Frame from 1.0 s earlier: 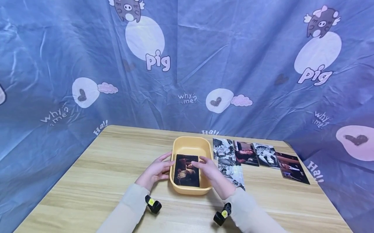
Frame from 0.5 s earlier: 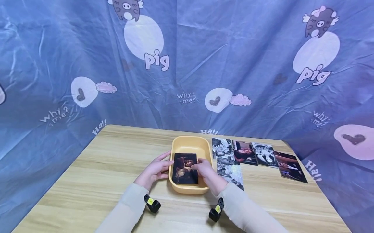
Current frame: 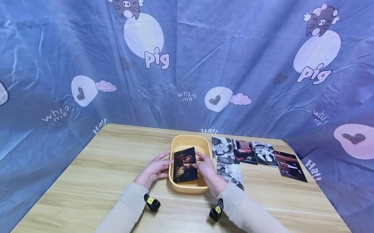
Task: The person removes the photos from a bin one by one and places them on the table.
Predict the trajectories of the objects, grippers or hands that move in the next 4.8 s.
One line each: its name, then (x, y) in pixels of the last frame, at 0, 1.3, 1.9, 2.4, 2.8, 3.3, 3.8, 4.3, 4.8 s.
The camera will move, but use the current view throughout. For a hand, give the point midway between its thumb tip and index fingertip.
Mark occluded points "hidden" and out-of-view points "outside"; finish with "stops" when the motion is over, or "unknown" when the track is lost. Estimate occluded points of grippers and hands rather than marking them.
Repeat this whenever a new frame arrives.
dark photo with warm brown figures: (186, 165) (192, 152) (232, 158) (257, 177) (257, 179) stops
right hand: (198, 160) (208, 150) (247, 156) (271, 176) (270, 179) (269, 168) (235, 148) (202, 158) (199, 163)

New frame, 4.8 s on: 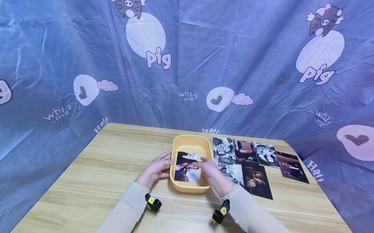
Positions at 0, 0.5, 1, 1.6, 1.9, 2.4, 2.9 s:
color photo of long-haired woman: (188, 167) (186, 166) (186, 165) (186, 158) (189, 154) (211, 148) hidden
right hand: (200, 163) (199, 163) (198, 162) (200, 155) (204, 152) (227, 147) unknown

